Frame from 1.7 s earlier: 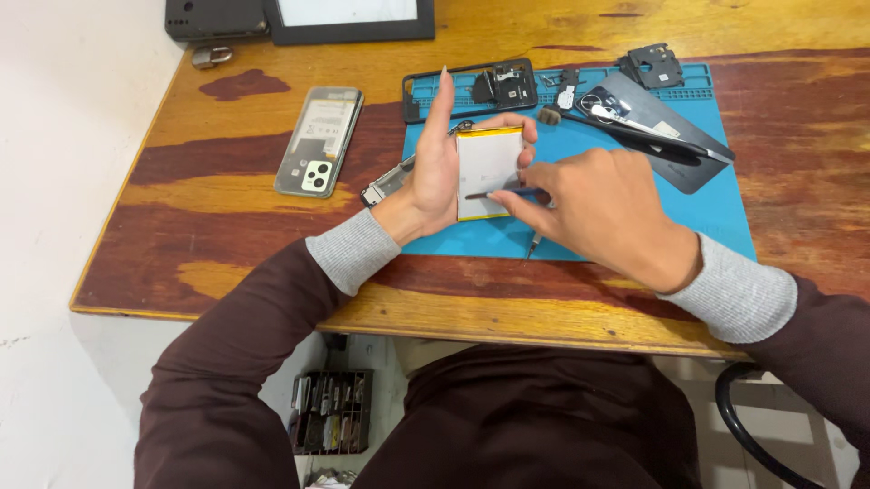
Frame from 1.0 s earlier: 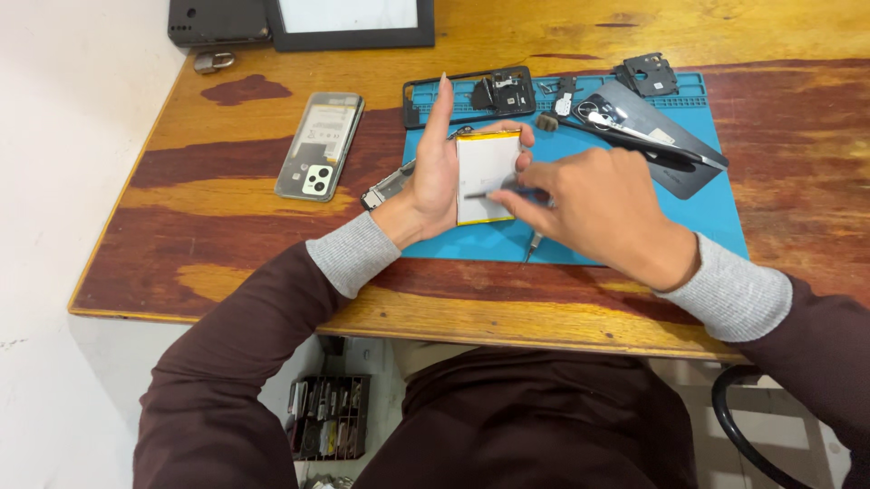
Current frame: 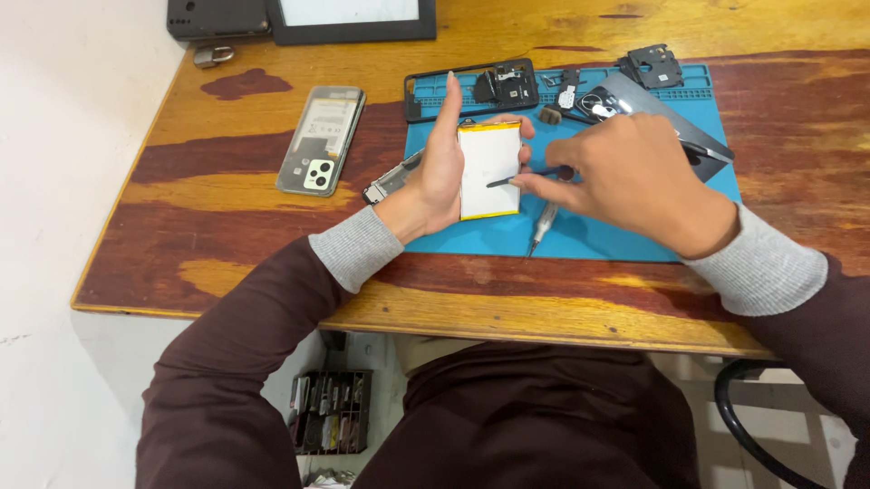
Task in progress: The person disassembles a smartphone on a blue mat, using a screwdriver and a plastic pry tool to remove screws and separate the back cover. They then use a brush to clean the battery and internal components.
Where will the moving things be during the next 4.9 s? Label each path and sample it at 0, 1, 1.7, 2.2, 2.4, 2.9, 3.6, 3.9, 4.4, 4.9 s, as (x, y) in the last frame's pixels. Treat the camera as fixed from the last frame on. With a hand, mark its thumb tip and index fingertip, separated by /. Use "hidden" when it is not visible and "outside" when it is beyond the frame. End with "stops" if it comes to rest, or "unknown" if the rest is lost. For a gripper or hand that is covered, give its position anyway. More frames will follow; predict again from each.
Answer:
thin blue pry tool: (534, 175) (547, 191) (543, 197) (566, 189) (563, 182) (559, 184) (557, 183) (554, 184) (558, 175) (567, 167)
left hand: (446, 75)/(527, 129) (448, 80)/(530, 133) (444, 79)/(529, 134) (450, 78)/(534, 133) (450, 80)/(533, 135) (523, 117)/(537, 138) (497, 97)/(533, 137) (496, 93)/(534, 139) (475, 79)/(536, 157) (477, 80)/(536, 161)
right hand: (520, 189)/(549, 170) (536, 206)/(570, 183) (535, 215)/(556, 187) (546, 213)/(575, 182) (551, 202)/(579, 174) (546, 202)/(575, 175) (544, 203)/(579, 177) (542, 206)/(575, 183) (542, 197)/(585, 173) (556, 183)/(595, 163)

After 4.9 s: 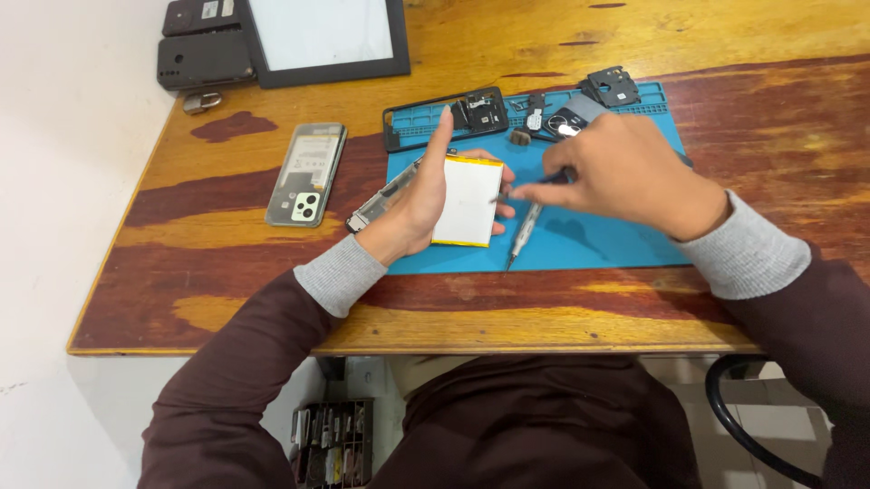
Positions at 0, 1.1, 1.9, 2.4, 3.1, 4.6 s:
thin blue pry tool: (536, 183) (535, 187) (535, 184) (537, 183) (545, 171) (542, 166)
left hand: (444, 108)/(507, 179) (449, 110)/(504, 195) stops

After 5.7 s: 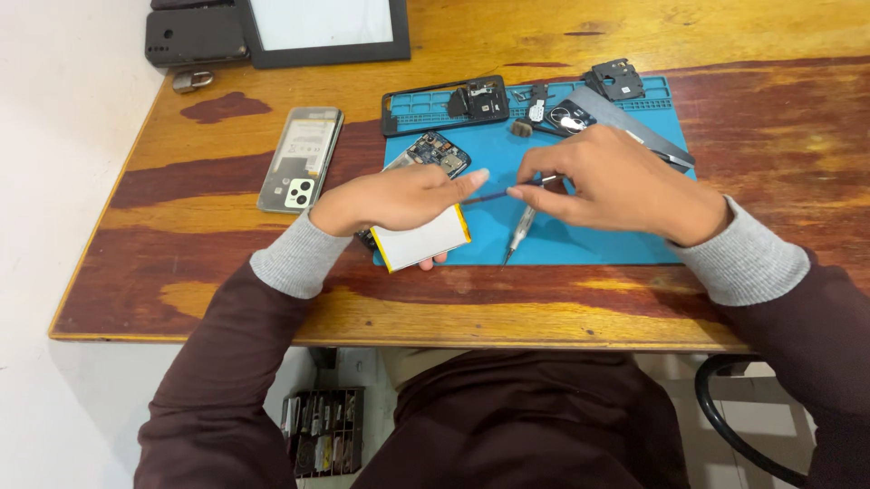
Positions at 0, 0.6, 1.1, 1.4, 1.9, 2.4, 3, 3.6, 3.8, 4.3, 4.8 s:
thin blue pry tool: (511, 193) (528, 183) (546, 159) (507, 210) (503, 213) (505, 215) (505, 214) (505, 212) (504, 213) (499, 207) (495, 199)
silver precision screwdriver: (526, 216) (526, 216) (526, 216) (526, 216) (523, 235) (531, 241) (519, 222) (508, 204) (505, 200) (501, 189) (502, 174)
left hand: (477, 180)/(442, 242) (484, 194)/(470, 186) (482, 200)/(460, 197) (486, 181)/(451, 188) (483, 183)/(453, 184) (485, 185)/(457, 184) (484, 185)/(456, 185) (484, 181)/(461, 179) (484, 176)/(468, 175) (476, 176)/(473, 181) (459, 169)/(478, 165)
right hand: (517, 200)/(526, 192) (530, 191)/(543, 196) (552, 168)/(565, 174) (508, 222)/(532, 217) (500, 224)/(518, 210) (499, 228)/(517, 206) (500, 225)/(516, 206) (501, 224)/(523, 207) (501, 225)/(521, 207) (495, 217)/(518, 200) (493, 209)/(508, 192)

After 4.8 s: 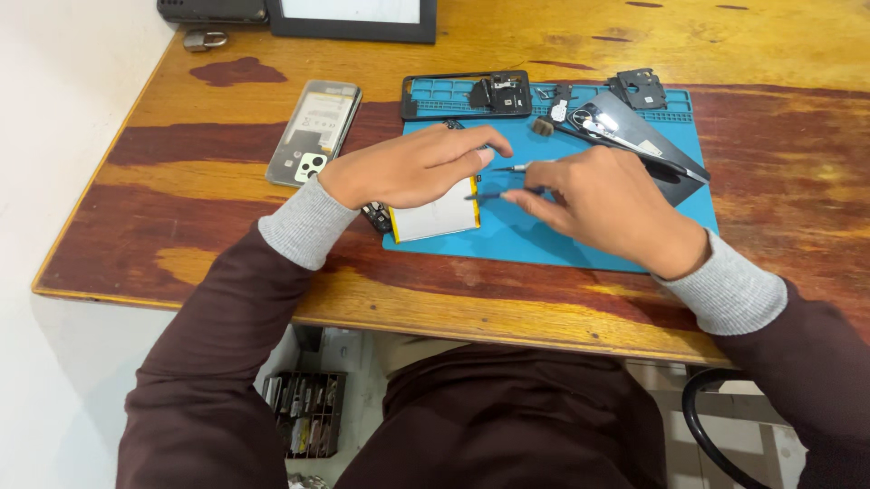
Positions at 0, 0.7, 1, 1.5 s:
silver precision screwdriver: (527, 167) (556, 137) stops
left hand: (483, 158)/(500, 157) (482, 160)/(492, 182) (485, 161)/(485, 192) (497, 141)/(504, 175)

